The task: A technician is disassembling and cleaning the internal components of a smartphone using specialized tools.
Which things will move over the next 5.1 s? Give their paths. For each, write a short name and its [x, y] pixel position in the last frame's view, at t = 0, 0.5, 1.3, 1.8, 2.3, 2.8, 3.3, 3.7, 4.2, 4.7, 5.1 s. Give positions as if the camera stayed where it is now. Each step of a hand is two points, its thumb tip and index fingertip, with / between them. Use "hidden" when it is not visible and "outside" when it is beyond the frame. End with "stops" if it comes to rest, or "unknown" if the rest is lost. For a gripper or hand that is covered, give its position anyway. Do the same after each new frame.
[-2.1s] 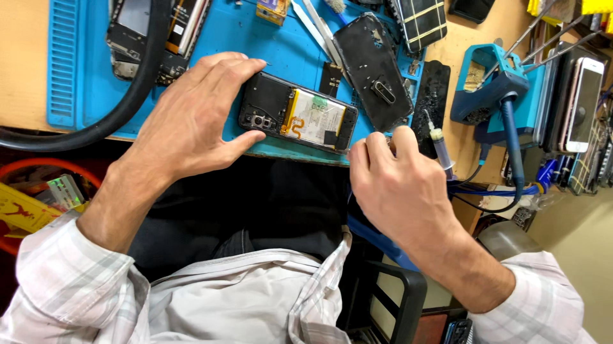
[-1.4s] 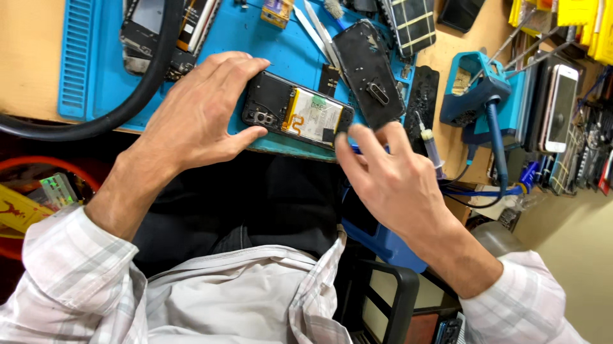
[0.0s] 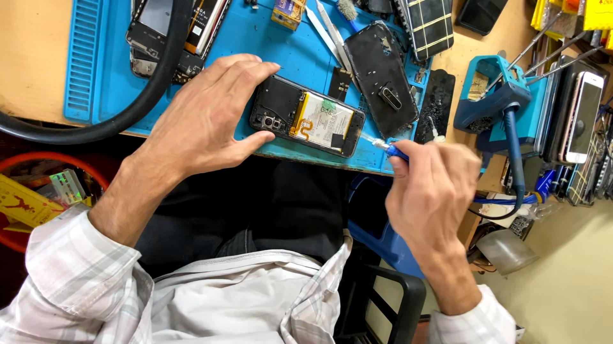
blue-handled precision screwdriver: [395, 151] [349, 168] [363, 161] [372, 161] [384, 130] [411, 75] [418, 83] [417, 100] [412, 124] [403, 128] [394, 133]
left hand: [270, 138]/[273, 68] [274, 140]/[279, 68] [274, 140]/[278, 73] [274, 141]/[279, 72] [274, 142]/[278, 74] [273, 142]/[278, 70] [271, 140]/[280, 71] [262, 137]/[282, 71] [251, 134]/[283, 69] [248, 131]/[280, 68] [235, 128]/[278, 63]
right hand: [395, 159]/[400, 146] [372, 154]/[356, 162] [358, 156]/[357, 153] [355, 150]/[357, 152] [377, 135]/[380, 136] [395, 78]/[398, 80] [405, 78]/[405, 71] [405, 94]/[405, 93] [401, 121]/[405, 112] [399, 132]/[398, 115] [389, 135]/[387, 126]

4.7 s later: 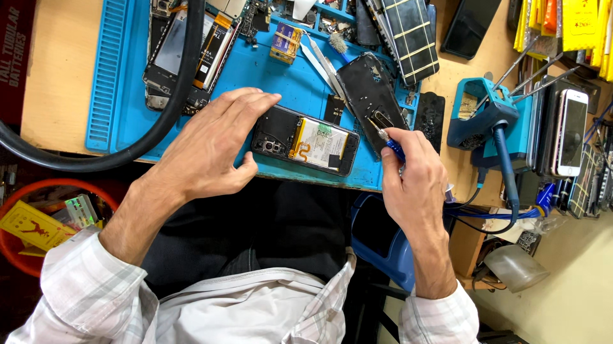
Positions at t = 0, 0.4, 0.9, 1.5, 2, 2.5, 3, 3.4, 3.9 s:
blue-handled precision screwdriver: [393, 145] [384, 150] [297, 122] [291, 116] [286, 110] [299, 112] [305, 114] [302, 114] [347, 98]
left hand: [247, 153]/[275, 96] [235, 151]/[273, 92] [249, 149]/[260, 75] [245, 150]/[256, 75] [247, 152]/[258, 76] [261, 142]/[262, 75] [261, 140]/[265, 78] stops
right hand: [389, 150]/[388, 133] [379, 152]/[377, 145] [305, 109]/[301, 117] [264, 105]/[291, 111] [308, 90]/[291, 103] [307, 104]/[305, 107] [308, 109]/[306, 107] [305, 110]/[304, 106] [347, 112]/[361, 112]

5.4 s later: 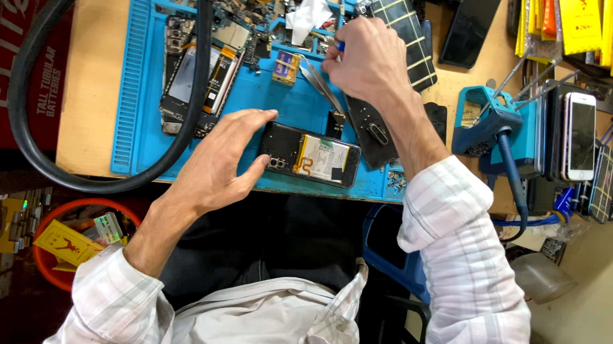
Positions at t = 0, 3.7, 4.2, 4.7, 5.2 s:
blue-handled precision screwdriver: [338, 46] [376, 178] [341, 152] [318, 141] [317, 135]
right hand: [335, 54]/[347, 66] [377, 181]/[375, 170] [350, 151]/[348, 147] [322, 135]/[324, 135] [312, 123]/[305, 135]

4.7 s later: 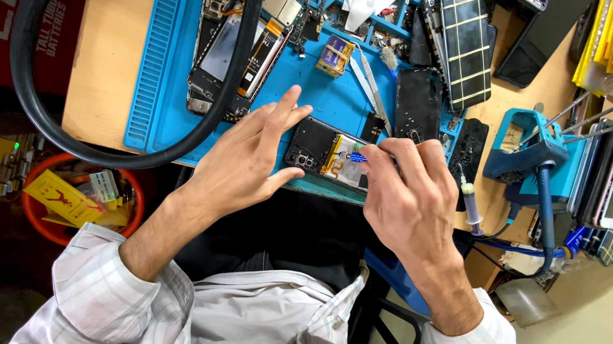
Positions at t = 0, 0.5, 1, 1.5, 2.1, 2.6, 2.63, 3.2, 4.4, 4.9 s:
blue-handled precision screwdriver: [359, 158] [364, 156] [356, 156] [369, 166] [370, 176] [347, 152] [346, 150] [337, 124] [425, 193] [388, 157]
left hand: [301, 176]/[296, 94] [300, 174]/[296, 95] [300, 174]/[295, 93] [300, 175]/[304, 101] [301, 174]/[307, 104] [301, 174]/[299, 96] [300, 175]/[300, 96] [298, 173]/[293, 93] [302, 175]/[309, 110] [300, 175]/[312, 114]
right hand: [365, 152]/[368, 152] [361, 141]/[348, 152] [353, 140]/[348, 157] [371, 165]/[369, 156] [373, 175]/[370, 167] [355, 154]/[349, 145] [352, 153]/[346, 142] [316, 116]/[323, 117] [413, 195]/[417, 185] [367, 167]/[379, 153]

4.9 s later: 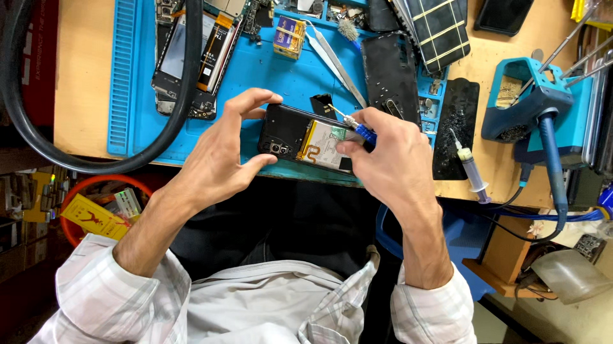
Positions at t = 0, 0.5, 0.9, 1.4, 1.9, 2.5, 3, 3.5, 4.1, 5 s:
black smartphone with exposed battery: [314, 141] [350, 122] [346, 123] [347, 115] [300, 133] [221, 131] [217, 134] [212, 135] [216, 141] [221, 148]
blue-handled precision screwdriver: [364, 132] [418, 136] [366, 182] [400, 171] [370, 158] [325, 136] [373, 126] [427, 87] [276, 111] [340, 104]
left hand: [275, 161]/[270, 98] [249, 120]/[268, 79] [235, 118]/[268, 86] [223, 117]/[249, 83] [286, 153]/[281, 123] [207, 147]/[201, 118] [204, 148]/[200, 120] [200, 150]/[194, 122] [202, 152]/[198, 123] [207, 157]/[204, 129]
right hand: [344, 145]/[355, 129] [373, 138]/[380, 130] [391, 143]/[364, 148] [392, 135]/[381, 137] [331, 153]/[332, 147] [332, 131]/[319, 127] [364, 123]/[368, 122] [404, 94]/[406, 89] [290, 111]/[282, 112] [326, 113]/[339, 99]

